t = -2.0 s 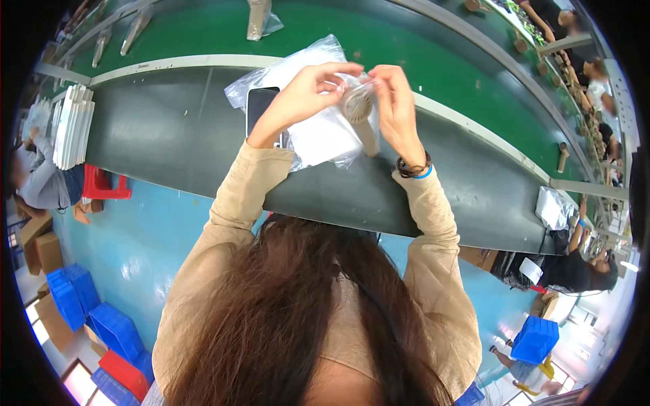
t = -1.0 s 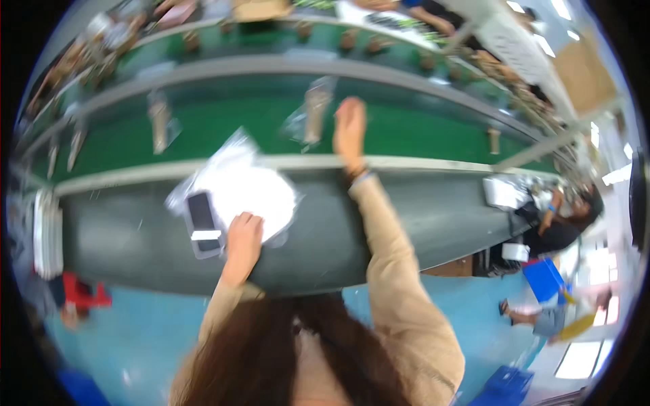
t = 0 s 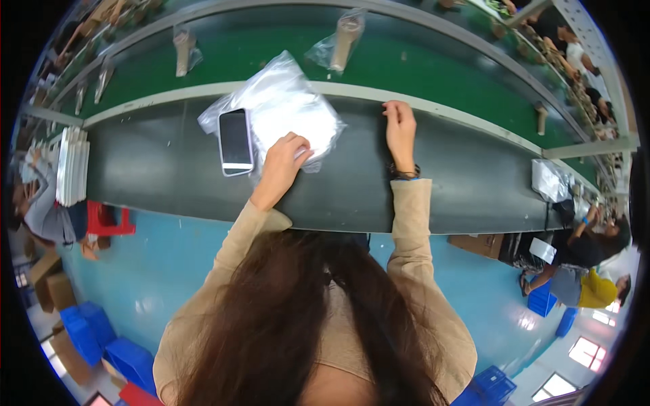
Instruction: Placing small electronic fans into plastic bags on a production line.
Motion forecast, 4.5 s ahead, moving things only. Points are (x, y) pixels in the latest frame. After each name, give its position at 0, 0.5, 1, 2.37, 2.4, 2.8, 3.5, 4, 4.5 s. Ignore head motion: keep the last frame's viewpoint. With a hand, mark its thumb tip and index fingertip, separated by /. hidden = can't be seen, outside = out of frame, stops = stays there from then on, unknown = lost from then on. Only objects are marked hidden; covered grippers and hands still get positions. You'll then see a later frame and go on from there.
beige handheld fan: (541, 119) (541, 119) (541, 119) (541, 119) (541, 119) (516, 100) (414, 80) (281, 146) (266, 127)
left hand: (307, 155)/(305, 148) (303, 149)/(301, 147) (298, 149)/(296, 144) (295, 150)/(295, 138) (291, 150)/(292, 139) (286, 162)/(286, 152) (298, 150)/(298, 128) (300, 151)/(307, 117) (274, 124)/(293, 89)
right hand: (390, 105)/(386, 106) (388, 109)/(385, 109) (386, 109)/(383, 110) (498, 109)/(503, 109) (502, 107)/(508, 105) (511, 95)/(511, 92) (446, 98)/(470, 83) (316, 157)/(340, 142) (300, 133)/(289, 99)

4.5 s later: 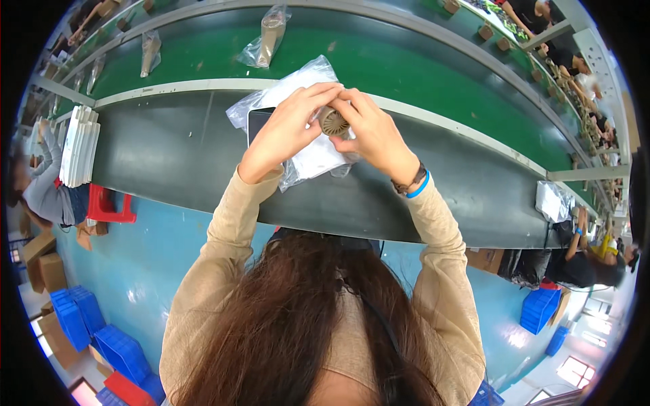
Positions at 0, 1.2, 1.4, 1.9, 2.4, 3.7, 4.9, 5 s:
beige handheld fan: (334, 122) (420, 68) (419, 66) (378, 41) stops
clear plastic bag: (317, 154) (419, 73) (415, 68) (371, 43) stops
left hand: (314, 122)/(339, 90) (337, 157)/(342, 148) (337, 163)/(342, 155) (366, 124)/(369, 116) (371, 135)/(356, 147) (338, 160)/(339, 152) (335, 155)/(330, 147) (333, 153)/(330, 145)
right hand: (338, 135)/(334, 99) (440, 40)/(439, 43) (441, 42)/(442, 42) (415, 102)/(412, 101) (393, 109)/(389, 120) (383, 115)/(382, 116) stops

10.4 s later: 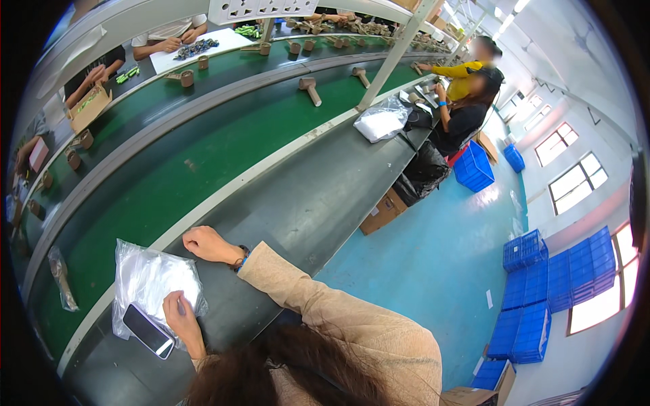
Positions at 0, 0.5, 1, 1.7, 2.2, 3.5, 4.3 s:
beige handheld fan: (310, 89) (310, 89) (310, 89) (303, 83) (188, 255) (151, 317) (154, 318)
left hand: (181, 300)/(179, 295) (182, 297)/(180, 292) (182, 305)/(177, 299) (185, 314)/(175, 306) (179, 300)/(167, 283) (178, 306)/(160, 275) (177, 310)/(153, 277)
right hand: (188, 245)/(191, 245) (189, 247)/(192, 245) (258, 130)/(261, 124) (296, 96)/(303, 79) (238, 227)/(235, 188) (202, 296)/(210, 257) (202, 303)/(213, 268)

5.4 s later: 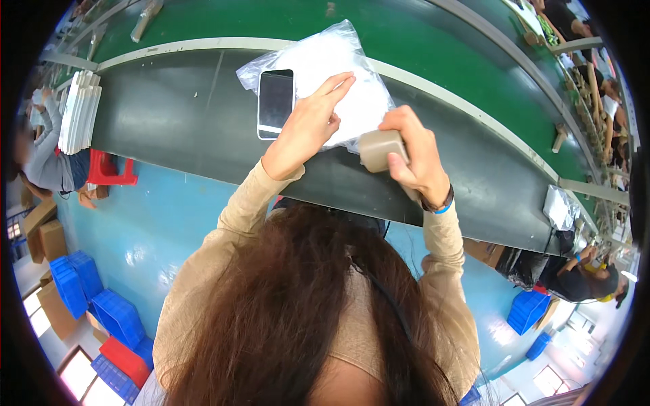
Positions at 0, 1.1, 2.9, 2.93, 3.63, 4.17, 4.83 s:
beige handheld fan: (386, 155) (360, 115) (459, 40) (459, 39) outside stops
clear plastic bag: (340, 117) (353, 138) (452, 44) (453, 42) outside stops
beige handheld fan: (560, 137) (560, 137) (560, 137) (560, 137) (543, 105) (539, 100) (420, 154)
left hand: (334, 121)/(356, 83) (340, 121)/(375, 80) (353, 133)/(353, 125) (350, 133)/(350, 124) (338, 135)/(335, 132) (339, 116)/(338, 115) (355, 121)/(348, 110)
right hand: (386, 158)/(386, 124) (351, 126)/(364, 89) (479, 41)/(477, 40) (474, 37)/(472, 37) (532, 99)/(538, 100) (539, 103)/(546, 103) (436, 160)/(437, 146)

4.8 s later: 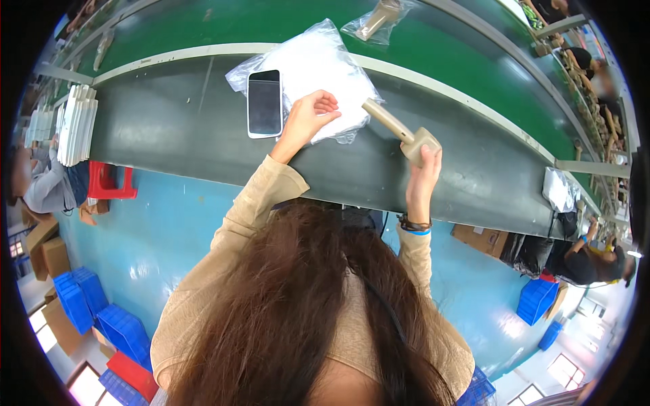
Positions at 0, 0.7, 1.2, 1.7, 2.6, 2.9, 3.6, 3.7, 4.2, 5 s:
beige handheld fan: (406, 136) (384, 132) (340, 98) (321, 53) (333, 61) (344, 60) (424, 32) (421, 31) (422, 21) (422, 21)
clear plastic bag: hidden (335, 116) (323, 107) (311, 86) (338, 80) (346, 74) (421, 35) (417, 34) (424, 26) (424, 26)
left hand: (343, 114)/(335, 105) (340, 109)/(339, 100) (334, 80)/(337, 66) (312, 49)/(314, 45) (324, 38)/(329, 48) (351, 51)/(353, 60) (348, 130)/(346, 118) (345, 131)/(344, 122) (335, 113)/(339, 102) (345, 126)/(340, 113)
right hand: (426, 146)/(427, 132) (380, 151)/(412, 129) (328, 118)/(348, 83) (327, 82)/(350, 58) (356, 80)/(357, 77) (375, 56)/(374, 59) outside outside/(428, 1) (423, 63)/(419, 60) (408, 87)/(402, 89)

